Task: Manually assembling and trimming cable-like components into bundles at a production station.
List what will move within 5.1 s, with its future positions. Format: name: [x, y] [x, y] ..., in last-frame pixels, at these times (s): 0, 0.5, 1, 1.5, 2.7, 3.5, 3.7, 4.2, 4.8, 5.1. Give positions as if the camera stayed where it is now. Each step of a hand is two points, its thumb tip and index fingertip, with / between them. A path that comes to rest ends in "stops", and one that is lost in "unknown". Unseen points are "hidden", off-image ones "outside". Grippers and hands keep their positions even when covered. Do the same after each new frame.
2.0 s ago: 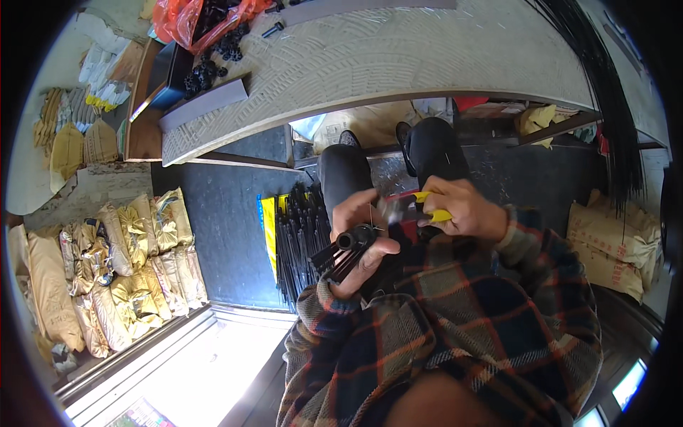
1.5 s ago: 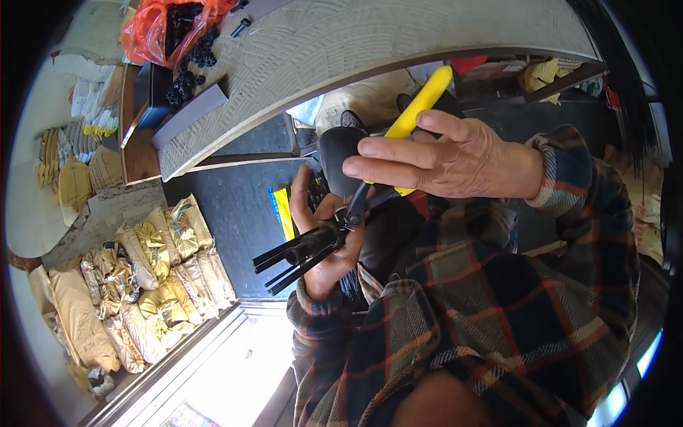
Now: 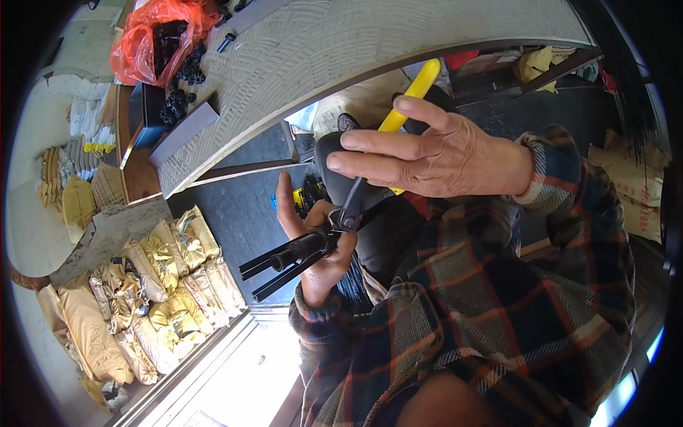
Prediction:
yellow-handled cutting pliers: [376, 171] [391, 191] [411, 202] [403, 189] [381, 205] [377, 185] [371, 163] outside outside outside
wired bundle of black ribs with hub: [307, 252] [315, 247] [325, 246] [318, 239] [287, 208] [289, 217] [284, 205] [290, 194] [278, 196] [276, 205]
left hand: [348, 221]/[278, 180] [358, 220]/[292, 175] [373, 251]/[357, 198] [365, 239]/[354, 191] [282, 221]/[336, 178] [287, 226]/[334, 180] [272, 219]/[308, 165] [282, 202]/[319, 158] [271, 204]/[305, 160] [272, 215]/[303, 164]
right hand: [383, 167]/[352, 161] [406, 188]/[396, 179] [443, 216]/[407, 176] [440, 189]/[419, 169] [395, 229]/[388, 220] [394, 204]/[382, 175] [388, 178]/[388, 148] outside outside outside

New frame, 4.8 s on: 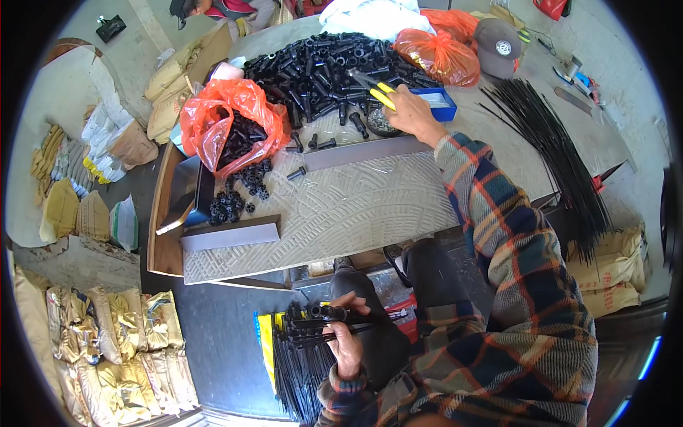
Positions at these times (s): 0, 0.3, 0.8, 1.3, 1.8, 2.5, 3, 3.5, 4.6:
yellow-handled cutting pliers: [379, 92] [379, 96] [426, 217] [439, 268] [425, 265] [395, 282] [417, 284] [414, 285] [425, 302]
wired bundle of black ribs with hub: [329, 320] [334, 327] [377, 310] [389, 328] [374, 334] [354, 331] [357, 330] [357, 329] [354, 338]
left hand: [330, 326]/[349, 296] [338, 335]/[354, 300] [390, 313]/[406, 280] [402, 328]/[406, 293] [392, 333]/[393, 301] [365, 335]/[365, 296] [369, 332]/[372, 301] [372, 331]/[368, 295] [366, 342]/[371, 308]
right hand: [388, 112]/[391, 104] [387, 112]/[392, 105] [416, 272]/[408, 271] [419, 285]/[421, 277] [406, 320]/[408, 310] [397, 307]/[391, 293] [439, 274]/[425, 263] [443, 275]/[432, 262] [449, 308]/[435, 299]

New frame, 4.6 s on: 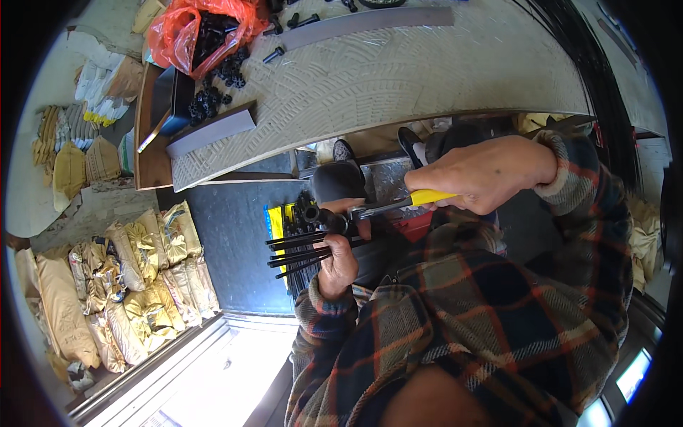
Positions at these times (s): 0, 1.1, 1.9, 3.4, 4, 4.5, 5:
yellow-handled cutting pliers: [414, 199] [463, 151] [334, 248] [360, 238] [354, 227] [389, 67] [389, 67]
wired bundle of black ribs with hub: [326, 235] [216, 265] [298, 286] [275, 249] [283, 238] [266, 239] [383, 176]
left hand: [333, 242]/[352, 200] [211, 299]/[224, 249] [339, 312]/[310, 261] [259, 274]/[324, 227] [285, 261]/[322, 211] [195, 266]/[203, 247] [383, 222]/[360, 182]
right hand: [444, 212]/[426, 197] [471, 146]/[468, 133] [372, 231]/[363, 219] [414, 236]/[381, 226] [401, 226]/[386, 216] [390, 187]/[381, 166] [371, 184]/[371, 182]

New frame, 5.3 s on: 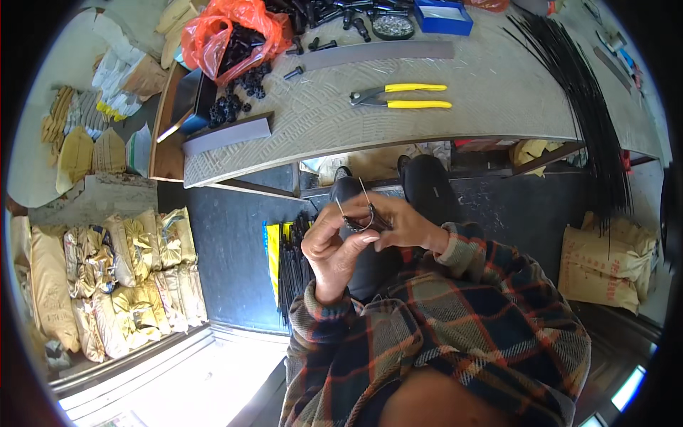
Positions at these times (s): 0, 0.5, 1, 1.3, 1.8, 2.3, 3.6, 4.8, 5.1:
wired bundle of black ribs with hub: [361, 221] [364, 217] [347, 239] [310, 223] [312, 209] [353, 183] [353, 180] [329, 224] [332, 246]
small black plastic notched cap: hidden hidden hidden hidden [277, 102] [349, 156] [362, 169] [340, 221] [342, 251]
left hand: [377, 237]/[361, 213] [374, 231]/[363, 223] [353, 247]/[357, 232] [334, 233]/[334, 225] [333, 210]/[323, 196] [380, 185]/[364, 165] [372, 189]/[354, 165] [333, 234]/[334, 215] [332, 259]/[338, 243]
right hand: [370, 249]/[347, 210] [370, 232]/[346, 190] [362, 257]/[377, 231] [293, 141]/[290, 137] [278, 104]/[273, 87] [360, 174]/[347, 154] [373, 168]/[368, 167] [351, 239]/[356, 223] [364, 267]/[359, 244]

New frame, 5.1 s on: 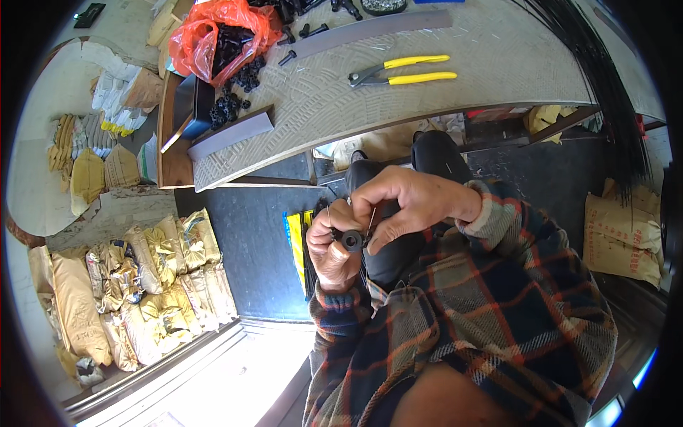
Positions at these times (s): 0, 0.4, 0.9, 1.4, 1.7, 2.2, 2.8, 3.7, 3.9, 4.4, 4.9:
yellow-handled cutting pliers: [400, 72] [400, 72] [400, 72] [400, 72] [400, 72] [394, 72] [406, 165] [441, 227] [435, 198] [440, 183] [417, 183]
wired bundle of black ribs with hub: [341, 237] [337, 225] [365, 209] [354, 231] [365, 231] [348, 217] [350, 217] [389, 252] [369, 242] [369, 244] [374, 239]
small black plastic notched cap: [352, 241] [345, 224] [347, 207] [335, 239] [354, 234] [342, 216] [342, 215] [380, 255] [360, 249] [360, 248] [366, 242]
left hand: [340, 252]/[348, 234] [339, 240]/[338, 223] [356, 212]/[340, 188] [355, 242]/[337, 216] [385, 243]/[372, 223] [320, 234]/[363, 191] [338, 226]/[361, 210] [414, 279]/[398, 223] [405, 247]/[377, 214] [397, 276]/[362, 201] [404, 261]/[364, 196]
right hand: [377, 256]/[370, 232] [357, 236]/[359, 206] [357, 217]/[350, 191] [371, 224]/[361, 216] [380, 228]/[367, 221] [416, 79]/[430, 64] [418, 126]/[389, 111] [488, 255]/[460, 215] [463, 214]/[453, 196] [459, 186]/[457, 182] [423, 196]/[398, 182]

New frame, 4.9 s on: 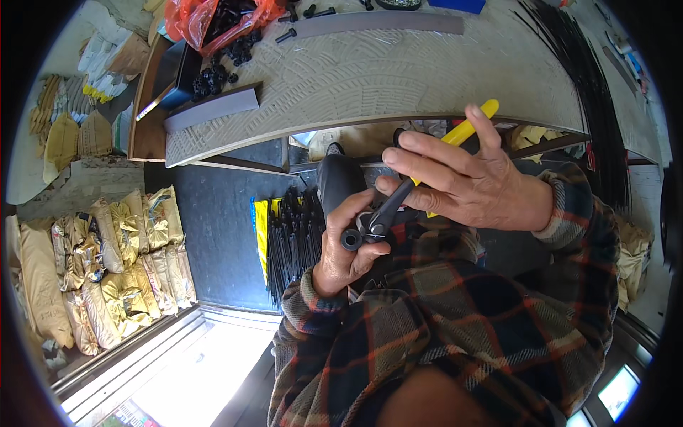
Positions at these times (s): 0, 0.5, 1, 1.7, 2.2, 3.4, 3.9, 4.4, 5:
yellow-handled cutting pliers: [416, 184] [417, 196] [434, 221] [427, 200] [415, 87] outside outside [407, 191] [405, 192]
wired bundle of black ribs with hub: [360, 237] [365, 233] [378, 242] [373, 227] [335, 207] [345, 200] [340, 204] [365, 217] [353, 227]
small black plastic notched cap: [351, 239] [358, 238] [370, 246] [364, 231] [327, 206] [336, 200] [330, 202] [355, 216] [344, 228]
left hand: [391, 263]/[354, 189] [402, 264]/[376, 192] [404, 280]/[397, 219] [390, 247]/[387, 201] [323, 220]/[336, 177] [333, 213]/[353, 180] [321, 214]/[351, 180] [344, 224]/[373, 194] [351, 249]/[357, 197]
right hand: [417, 197]/[394, 180] [441, 201]/[437, 192] [454, 241]/[433, 202] [454, 201]/[440, 184] [410, 121]/[406, 123] [399, 1]/outside outside [383, 217]/[383, 196] [354, 236]/[366, 201]

